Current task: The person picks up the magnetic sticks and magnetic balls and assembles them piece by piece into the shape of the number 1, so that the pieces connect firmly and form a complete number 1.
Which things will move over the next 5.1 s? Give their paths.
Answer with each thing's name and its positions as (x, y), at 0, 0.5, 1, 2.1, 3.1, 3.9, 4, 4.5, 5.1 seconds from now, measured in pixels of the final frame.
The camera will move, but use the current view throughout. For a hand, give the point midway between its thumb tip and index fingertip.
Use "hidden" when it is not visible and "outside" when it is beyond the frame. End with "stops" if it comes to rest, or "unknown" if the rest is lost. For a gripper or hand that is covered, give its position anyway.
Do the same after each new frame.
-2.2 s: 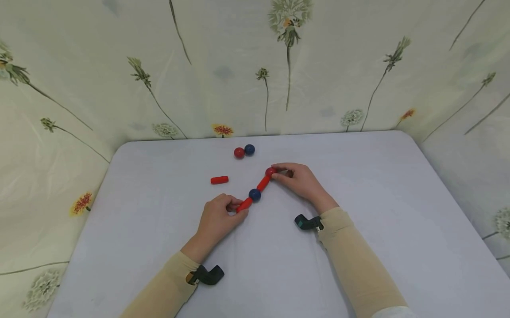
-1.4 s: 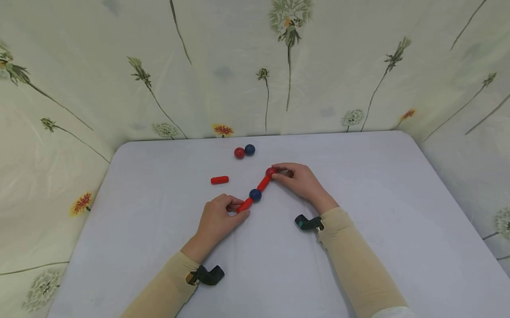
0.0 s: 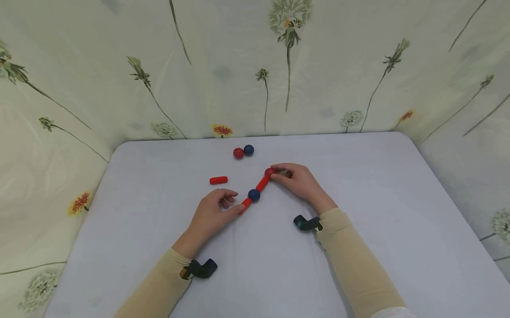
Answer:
red magnetic ball: (238, 153) (238, 153) (238, 153) (238, 153) (239, 154) (236, 153) (235, 154) (231, 160) (225, 175)
left hand: (250, 199) (243, 184) (244, 167) (247, 154) (251, 154) (248, 155) (247, 155) (243, 160) (236, 175)

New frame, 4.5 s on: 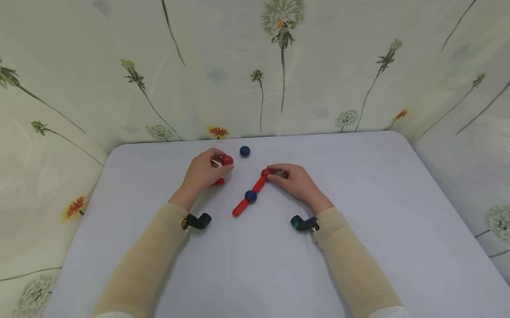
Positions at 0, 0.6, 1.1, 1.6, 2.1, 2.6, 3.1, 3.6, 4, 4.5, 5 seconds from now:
red magnetic ball: (227, 161) (221, 176) (218, 193) (218, 206) (221, 211) (222, 215) (224, 218) (227, 219) stops
left hand: (239, 161) (233, 176) (230, 193) (231, 205) (233, 211) (234, 215) (237, 218) (240, 218) stops

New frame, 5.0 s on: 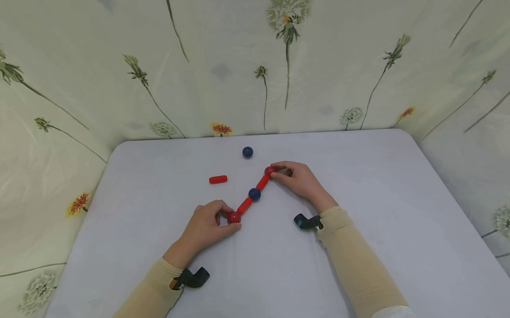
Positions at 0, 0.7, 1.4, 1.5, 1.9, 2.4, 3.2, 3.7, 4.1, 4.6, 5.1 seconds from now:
left hand: (247, 217) (246, 217) (246, 217) (246, 217) (246, 216) (229, 192) (228, 178) stops

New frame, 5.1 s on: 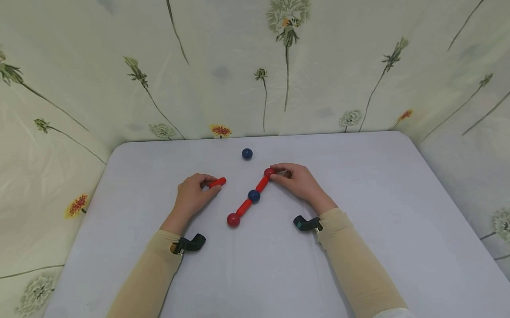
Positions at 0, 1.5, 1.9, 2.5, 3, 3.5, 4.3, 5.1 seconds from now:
red magnetic stick: (217, 183) (208, 193) (207, 201) (209, 217) (211, 225) (215, 227) (218, 231) (220, 232)
left hand: (228, 183) (220, 194) (219, 202) (221, 217) (223, 224) (226, 227) (229, 231) (231, 232)

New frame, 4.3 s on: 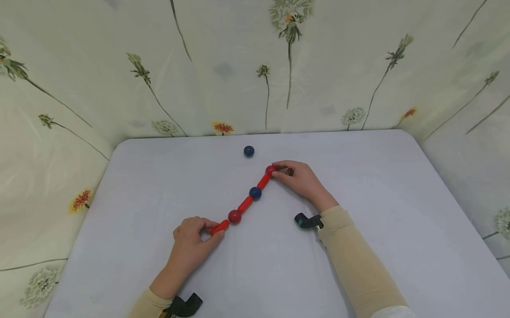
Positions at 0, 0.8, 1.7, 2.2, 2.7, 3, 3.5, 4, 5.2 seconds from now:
red magnetic ball: (234, 216) (234, 216) (234, 216) (234, 216) (235, 215) (237, 214) (241, 211) (245, 208) (245, 208)
red magnetic stick: (220, 227) (221, 228) (222, 228) (222, 227) (224, 226) (226, 227) (230, 224) (233, 222) (237, 222)
red magnetic stick: (245, 204) (245, 204) (245, 204) (245, 204) (246, 203) (247, 203) (250, 199) (254, 196) (254, 196)
blue magnetic ball: (255, 193) (255, 193) (255, 193) (255, 193) (256, 191) (256, 190) (259, 187) (260, 185) (261, 182)
red magnetic stick: (264, 181) (264, 181) (264, 181) (264, 181) (263, 181) (265, 178) (266, 175) (268, 171) (268, 171)
left hand: (231, 227) (233, 229) (233, 228) (234, 228) (235, 228) (237, 227) (241, 225) (241, 220) (254, 154)
right hand: (282, 170) (281, 170) (283, 168) (282, 174) (273, 184) (268, 188) (269, 187) (270, 185) (273, 183)

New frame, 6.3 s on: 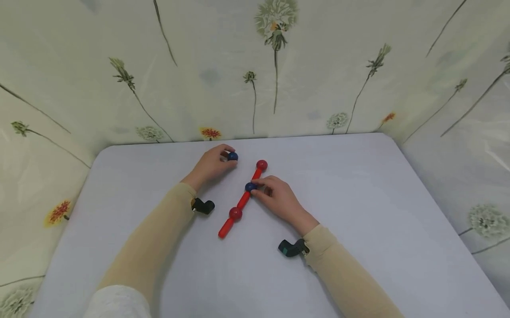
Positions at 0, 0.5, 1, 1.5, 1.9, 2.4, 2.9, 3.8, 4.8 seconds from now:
blue magnetic ball: (233, 156) (221, 161) (204, 175) (196, 196) (192, 208) (194, 222) (200, 230) (208, 241) (218, 243)
left hand: (246, 157) (234, 160) (219, 174) (210, 196) (207, 207) (209, 221) (215, 228) (223, 241) (231, 243)

